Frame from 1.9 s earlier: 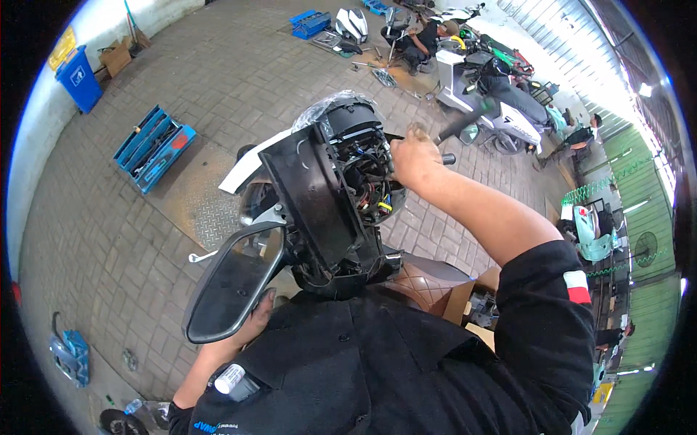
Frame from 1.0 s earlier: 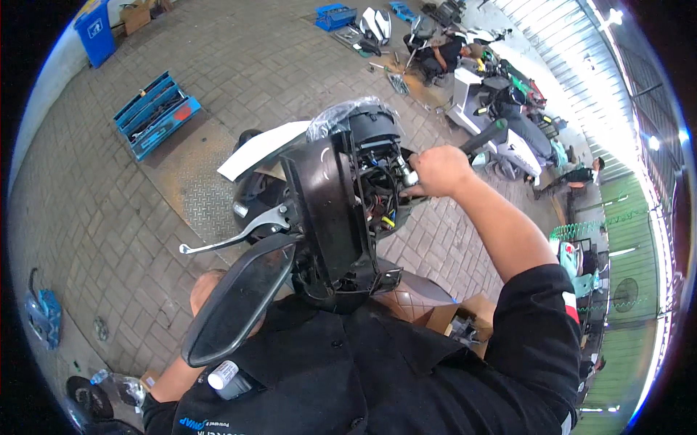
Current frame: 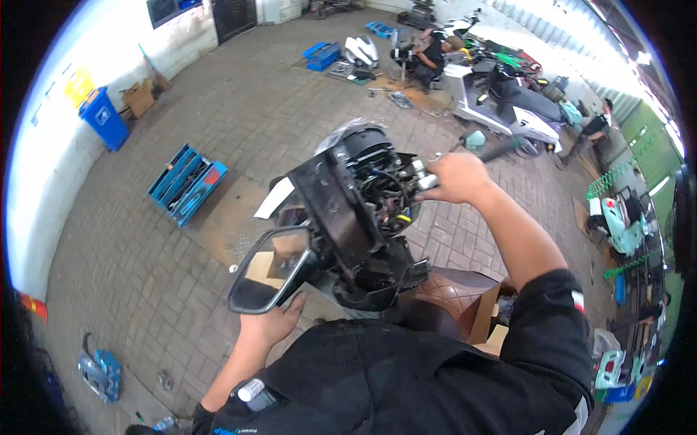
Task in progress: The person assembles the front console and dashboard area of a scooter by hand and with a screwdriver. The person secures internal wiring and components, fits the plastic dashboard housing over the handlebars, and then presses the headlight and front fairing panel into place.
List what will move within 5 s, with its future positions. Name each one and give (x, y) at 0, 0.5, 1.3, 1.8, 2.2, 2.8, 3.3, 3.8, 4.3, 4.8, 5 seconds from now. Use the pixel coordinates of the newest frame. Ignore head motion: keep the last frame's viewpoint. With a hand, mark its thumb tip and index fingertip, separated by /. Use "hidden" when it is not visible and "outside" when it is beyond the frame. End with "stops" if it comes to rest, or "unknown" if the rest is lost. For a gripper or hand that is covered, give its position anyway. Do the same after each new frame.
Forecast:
silver socket wrench: (425, 178) (470, 266) (307, 356) (333, 350) hidden hidden hidden hidden hidden hidden hidden
scooter handlebar assembly with headlight and mirrors: (370, 196) (378, 187) (371, 194) (371, 194) (368, 206) (355, 193) (360, 206) (351, 211) (358, 201) (353, 204) (353, 204)
left hand: (303, 295)/(291, 273) (312, 290)/(299, 282) (207, 382)/(207, 371) (217, 316)/(210, 294) (244, 310)/(231, 277) (224, 323)/(214, 301) (247, 331)/(233, 304) (322, 348)/(299, 317) (323, 339)/(308, 305) (327, 339)/(317, 303) (333, 339)/(316, 299)
right hand: (426, 199)/(442, 181) (480, 286)/(460, 258) (303, 360)/(314, 355) (330, 357)/(336, 359) (340, 316)/(348, 308) (359, 295)/(373, 288) (377, 226)/(374, 220) (362, 207)/(359, 199) (369, 206)/(362, 201) (398, 196)/(392, 190) (405, 206)/(404, 196)

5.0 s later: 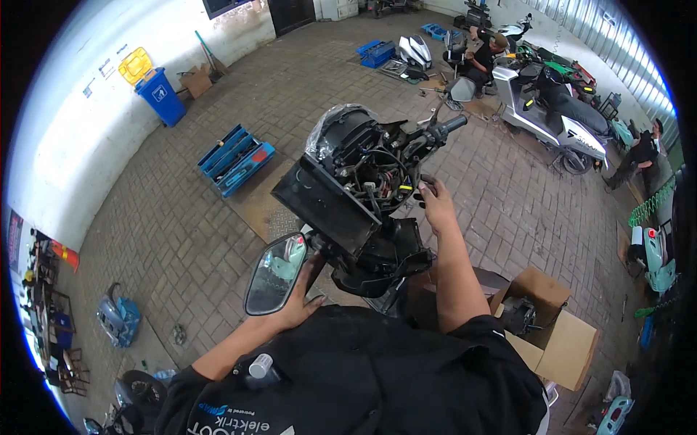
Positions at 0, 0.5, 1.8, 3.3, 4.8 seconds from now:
scooter handlebar assembly with headlight and mirrors: (365, 174) (365, 171) (366, 176) (362, 181) (338, 168)
left hand: (323, 298)/(314, 255) (333, 287)/(327, 244) (327, 289)/(323, 253) (313, 298)/(305, 267) (266, 300)/(255, 263)
right hand: (421, 185)/(423, 178) (421, 166)/(442, 153) (445, 144)/(452, 142) (387, 192)/(384, 183) (364, 171)/(363, 181)

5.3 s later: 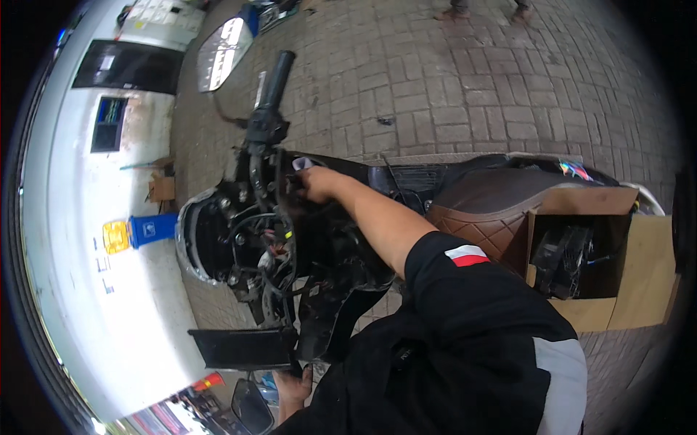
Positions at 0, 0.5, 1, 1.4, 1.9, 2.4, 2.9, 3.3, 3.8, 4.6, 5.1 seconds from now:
wiring bundle with yellow connector: (278, 239) (278, 239) (289, 226) (281, 231) (256, 240) (263, 232) (269, 235) (274, 235) (274, 235) (273, 227) (272, 234)
left hand: (307, 363)/(284, 346) (319, 358)/(290, 336) (260, 348)/(258, 343) (192, 378)/(185, 369) (257, 281)/(247, 264) (281, 267)/(266, 245) (277, 266)/(268, 252) (281, 268)/(271, 255) (276, 261)/(271, 248) (269, 243)/(274, 249) (267, 248)/(267, 251)
right hand: (298, 190)/(301, 178) (308, 139)/(313, 132) (307, 202)/(298, 194) (289, 207)/(280, 200) (234, 221)/(226, 208) (244, 221)/(233, 205) (253, 220)/(240, 210) (259, 218)/(242, 208) (262, 220)/(239, 211) (259, 222)/(246, 209) (259, 224)/(251, 213)

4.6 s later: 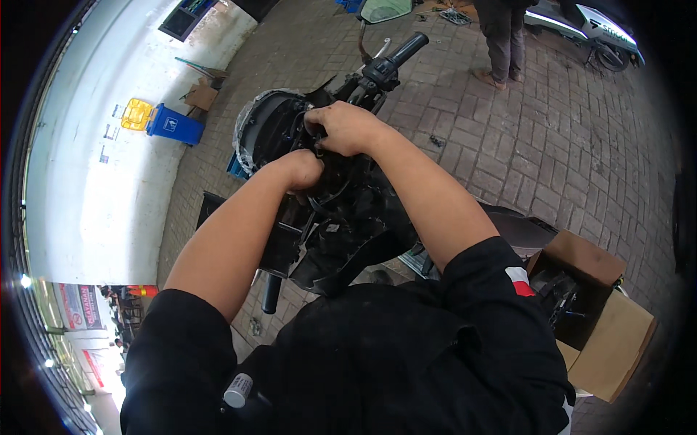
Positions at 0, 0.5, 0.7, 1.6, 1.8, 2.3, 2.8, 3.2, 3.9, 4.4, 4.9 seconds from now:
wiring bundle with yellow connector: (326, 160) (319, 166) (323, 164) (316, 165) (317, 164) (316, 170) (319, 166) (319, 163) (313, 169) (329, 172) (328, 168)
left hand: (315, 171)/(311, 180) (308, 175)/(303, 179) (314, 170)/(305, 175) (304, 171)/(302, 177) (299, 178)/(293, 181) (303, 177)/(295, 182) (311, 172)/(303, 181) (323, 172)/(315, 168) (308, 181)/(305, 182) (242, 182)/(260, 172) (292, 191)/(279, 188)
right hand: (319, 147)/(314, 131) (318, 149)/(314, 137) (324, 140)/(311, 132) (312, 150)/(304, 138) (315, 149)/(306, 140) (315, 149)/(306, 142) (316, 148)/(306, 136) (329, 136)/(332, 134) (309, 157)/(319, 154) (315, 164)/(328, 167) (322, 169)/(338, 171)

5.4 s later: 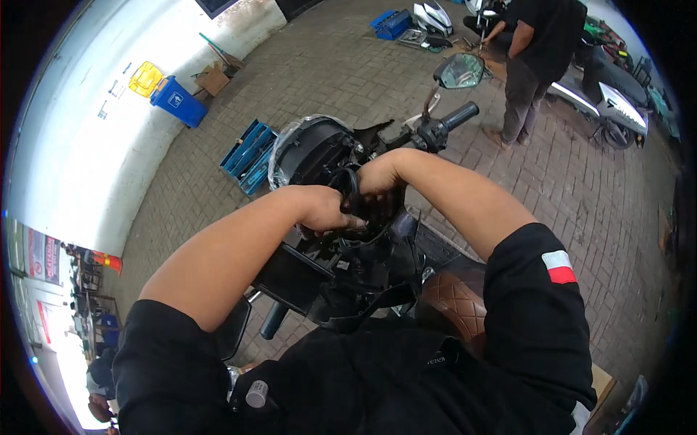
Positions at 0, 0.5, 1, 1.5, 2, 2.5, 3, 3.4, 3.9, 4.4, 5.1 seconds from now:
wiring bundle with yellow connector: (366, 207) (355, 210) (350, 205) (340, 206) hidden hidden hidden hidden (345, 198) (342, 202) (346, 207)
left hand: (361, 222)/(337, 219) (349, 223)/(333, 212) (341, 212)/(327, 207) (337, 208)/(324, 205) (331, 202)/(322, 194) (326, 193)/(317, 188) (326, 196)/(316, 181) (331, 188)/(325, 177) (330, 195)/(323, 186) (329, 201)/(327, 193) (329, 199)/(327, 191)
right hand: (364, 204)/(369, 210) (356, 209)/(362, 215) (359, 216)/(359, 206) (353, 216)/(363, 203) (351, 213)/(346, 201) (346, 210)/(346, 194) (346, 206)/(345, 190) (352, 206)/(357, 195) (358, 209)/(357, 196) (363, 211)/(362, 203) (360, 211)/(363, 202)

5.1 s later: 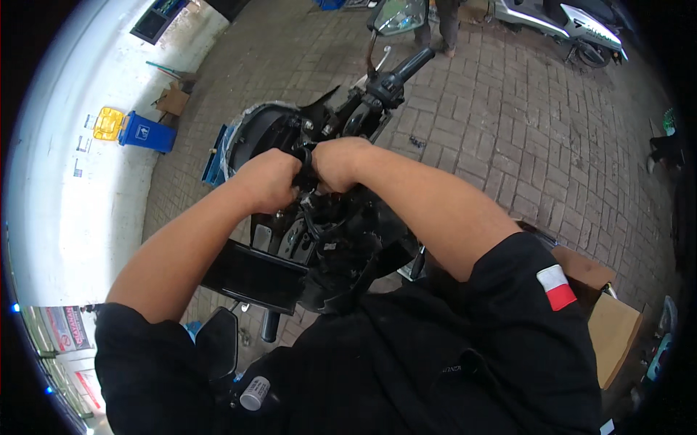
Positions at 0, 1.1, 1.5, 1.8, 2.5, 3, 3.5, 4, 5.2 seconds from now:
scooter handlebar assembly with headlight and mirrors: (300, 183) (300, 183) (300, 183) (300, 183) (296, 186) (292, 188) (294, 189) (301, 180) (318, 174)
wiring bundle with yellow connector: (311, 191) (313, 185) (310, 176) (311, 194) stops
left hand: (290, 189)/(286, 181) (184, 361)/(175, 347) (212, 344)/(208, 332) (218, 337)/(214, 327) (291, 328)/(268, 306) (295, 332)/(275, 305) (297, 325)/(273, 300) (295, 293)/(282, 279) (299, 281)/(297, 275)
right hand: (327, 191)/(329, 180) (318, 179)/(322, 166) (314, 165)/(316, 164) (330, 165)/(335, 157) (370, 159)/(371, 157) (360, 161)/(357, 152) (372, 150)/(364, 142) (408, 91)/(383, 94) (408, 85)/(384, 89)

